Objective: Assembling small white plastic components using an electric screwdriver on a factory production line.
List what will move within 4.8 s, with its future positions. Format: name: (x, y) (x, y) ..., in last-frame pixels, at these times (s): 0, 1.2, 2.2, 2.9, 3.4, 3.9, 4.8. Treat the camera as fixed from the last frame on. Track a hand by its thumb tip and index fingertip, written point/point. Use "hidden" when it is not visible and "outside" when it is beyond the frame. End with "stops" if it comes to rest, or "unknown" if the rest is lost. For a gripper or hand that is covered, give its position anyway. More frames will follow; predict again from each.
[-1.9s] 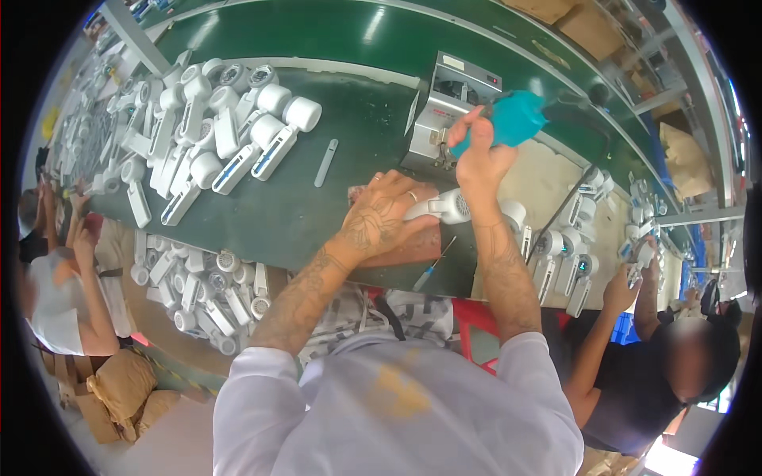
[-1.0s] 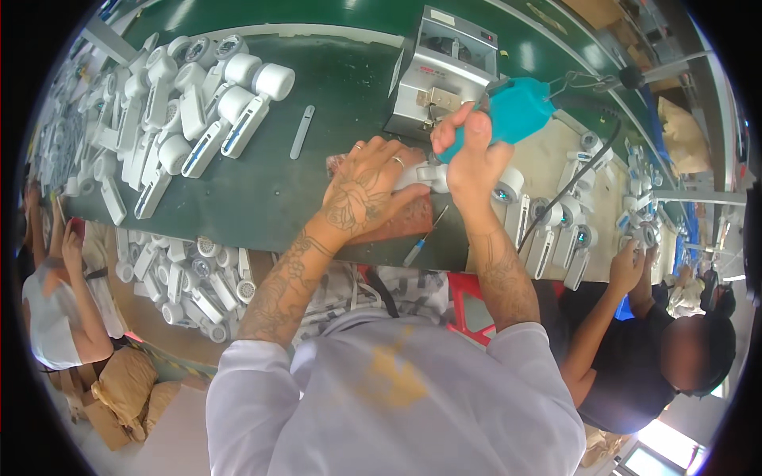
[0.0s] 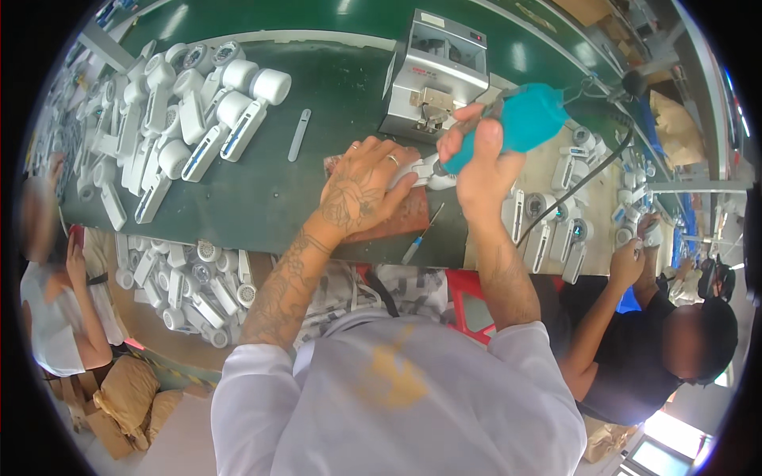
teal electric screwdriver: (512, 126) (540, 248) (528, 245) (561, 252) (561, 215) (499, 76) (496, 124)
white handheld fan: (506, 186) (506, 186) (493, 164) (500, 183) (452, 194) (422, 181) (418, 179)
left hand: (411, 180)/(409, 157) (114, 157)/(110, 136) (465, 187)/(477, 162) (489, 199)/(476, 169) (432, 205)/(430, 187) (418, 193)/(417, 166) (421, 192)/(412, 165)
right hand: (489, 115)/(461, 114) (540, 259)/(500, 223) (515, 266)/(510, 241) (549, 258)/(534, 235) (565, 222)/(522, 193) (478, 68)/(458, 71) (473, 120)/(451, 123)

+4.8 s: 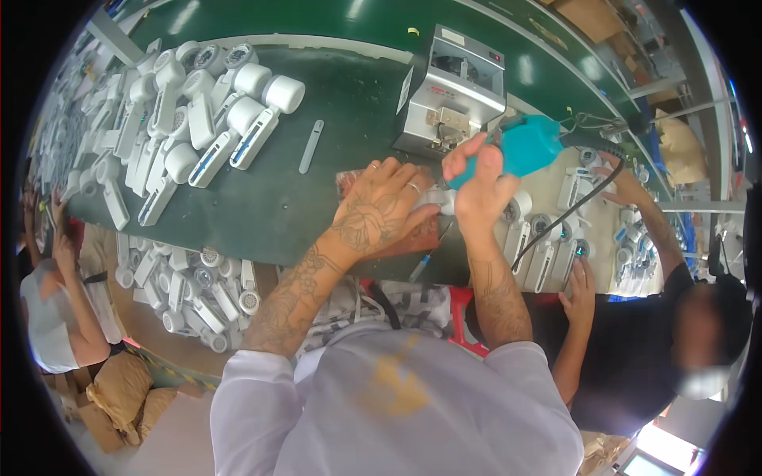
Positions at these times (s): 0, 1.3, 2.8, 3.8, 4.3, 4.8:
teal electric screwdriver: (512, 151) (522, 173) (514, 247) (562, 294) (528, 228) (502, 164)
white handheld fan: hidden hidden (478, 197) (472, 192) (404, 224) (403, 237)
white fan handle cover: hidden hidden hidden hidden (406, 252) (421, 263)
left hand: (431, 211)/(424, 184) (424, 204)/(423, 179) (105, 166)/(105, 152) (478, 218)/(460, 199) (398, 234)/(398, 217) (388, 252)/(415, 250)
right hand: (491, 147)/(466, 146) (505, 166)/(472, 159) (479, 242)/(488, 213) (517, 293)/(534, 261) (484, 230)/(499, 202) (407, 275)/(433, 230)

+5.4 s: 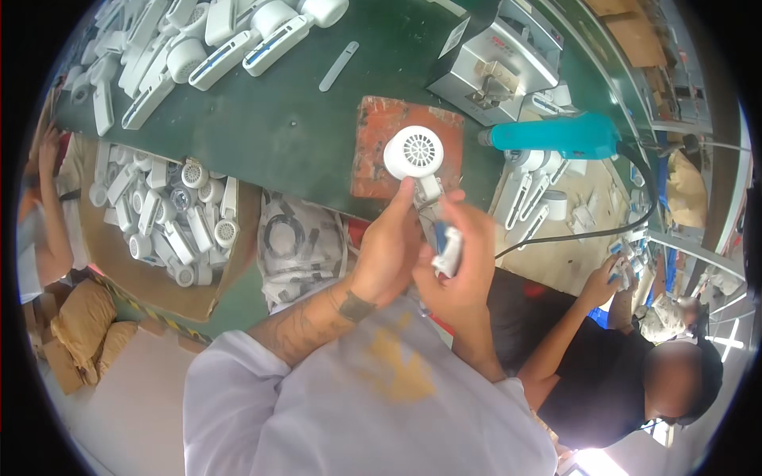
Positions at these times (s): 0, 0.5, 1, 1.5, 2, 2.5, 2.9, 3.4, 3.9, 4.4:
teal electric screwdriver: (551, 136) (551, 136) (551, 136) (551, 136) (551, 136) (551, 136) (551, 136) (551, 136) (557, 126) (583, 207)
white handheld fan: (426, 188) (428, 189) (423, 192) (423, 190) (427, 182) (428, 184) (424, 199) (400, 169) (420, 133) (446, 159)
white fan handle cover: (449, 251) (443, 241) (468, 239) (464, 242) (461, 226) (440, 214) (430, 215) (409, 215) hidden hidden
left hand: (406, 177)/(449, 184) (414, 183)/(451, 183) (427, 191)/(449, 184) (433, 193)/(449, 185) (408, 176)/(448, 180) (402, 178)/(441, 178) (443, 217)/(448, 189) (389, 173)/(412, 147) (411, 152)/(408, 122) (429, 174)/(429, 152)
right hand: (425, 250)/(446, 201) (430, 232)/(441, 197) (449, 229)/(464, 205) (453, 234)/(455, 212) (440, 232)/(475, 191) (421, 220)/(455, 184) (417, 228)/(460, 195) (413, 248)/(420, 243) (521, 136)/(552, 122) (598, 208)/(561, 168)

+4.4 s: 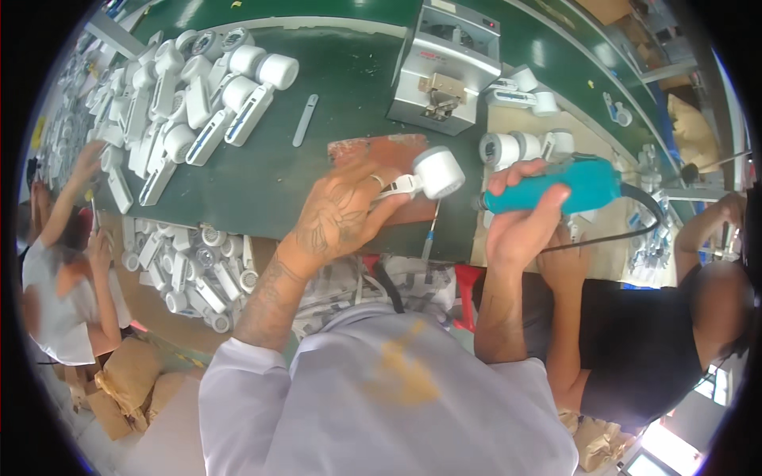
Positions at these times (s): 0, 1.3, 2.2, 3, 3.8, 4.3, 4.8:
teal electric screwdriver: (554, 190) (509, 102) (508, 63) (506, 130) (558, 244) (540, 247) (566, 290)
white handheld fan: (412, 182) (428, 168) (429, 167) (425, 169) (342, 102) hidden hidden
left hand: (399, 199)/(396, 179) (425, 179)/(421, 148) (415, 170)/(422, 146) (413, 174)/(419, 151) (315, 131)/(308, 108) (156, 40)/(148, 34) (511, 190)/(493, 174)
right hand: (567, 188)/(524, 158) (479, 95)/(460, 95) (482, 50)/(467, 55) (483, 128)/(460, 124) (526, 242)/(505, 216) (527, 257)/(501, 222) (556, 306)/(533, 262)

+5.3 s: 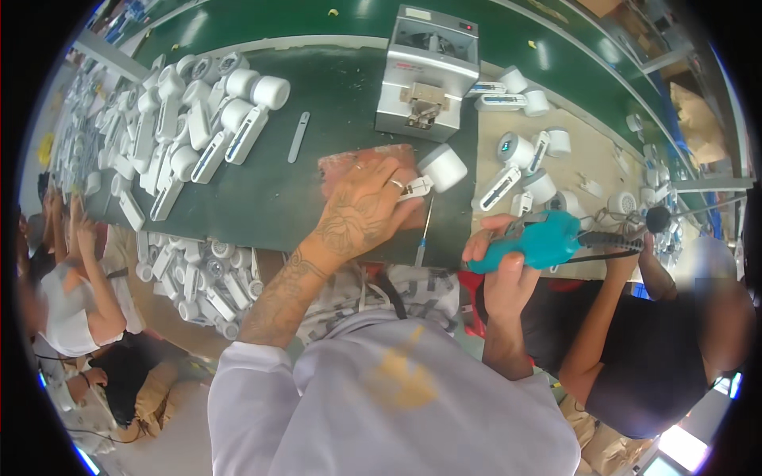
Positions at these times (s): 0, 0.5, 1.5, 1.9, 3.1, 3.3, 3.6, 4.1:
teal electric screwdriver: (527, 244) (500, 85) (470, 104) (479, 92) (485, 130) (474, 123) (543, 208) (527, 272)
white handheld fan: (424, 182) (402, 173) (395, 175) (393, 173) (397, 175) (388, 171) (349, 191) hidden
left hand: (412, 205)/(407, 180) (405, 184)/(403, 157) (410, 189)/(404, 156) (409, 185)/(401, 153) (404, 183)/(405, 156) (396, 184)/(397, 155) (363, 212)/(369, 192) (189, 77)/(186, 60)
right hand: (515, 260)/(491, 218) (477, 72)/(455, 68) (440, 101)/(430, 109) (454, 81)/(437, 88) (454, 131)/(440, 135) (445, 121)/(431, 131) (560, 213)/(506, 179) (512, 292)/(487, 246)

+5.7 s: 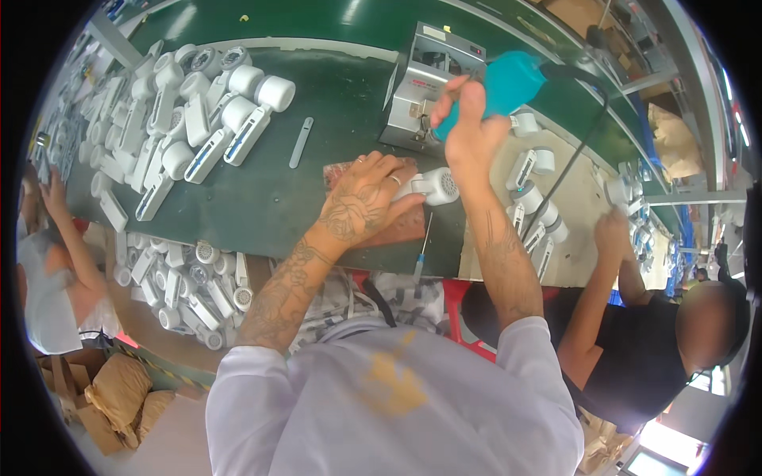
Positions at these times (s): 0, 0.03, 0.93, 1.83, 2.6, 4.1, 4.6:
teal electric screwdriver: (494, 92) (498, 97) (495, 123) (510, 156) (544, 204) (564, 307) (556, 300)
white handheld fan: (421, 187) (422, 187) (421, 188) (422, 187) (427, 203) hidden hidden
white handheld fan: (512, 123) (512, 123) (512, 123) (512, 123) (512, 123) (542, 135) (546, 155)
left hand: (418, 199)/(412, 170) (419, 199)/(413, 170) (418, 198)/(414, 168) (411, 192)/(411, 171) (401, 208)/(401, 194) (510, 142)/(520, 125) (511, 155)/(519, 135)
right hand: (468, 81)/(449, 89) (473, 87)/(453, 93) (478, 116)/(457, 120) (486, 146)/(467, 142) (560, 198)/(517, 181) (556, 329)/(525, 284) (546, 322)/(520, 279)

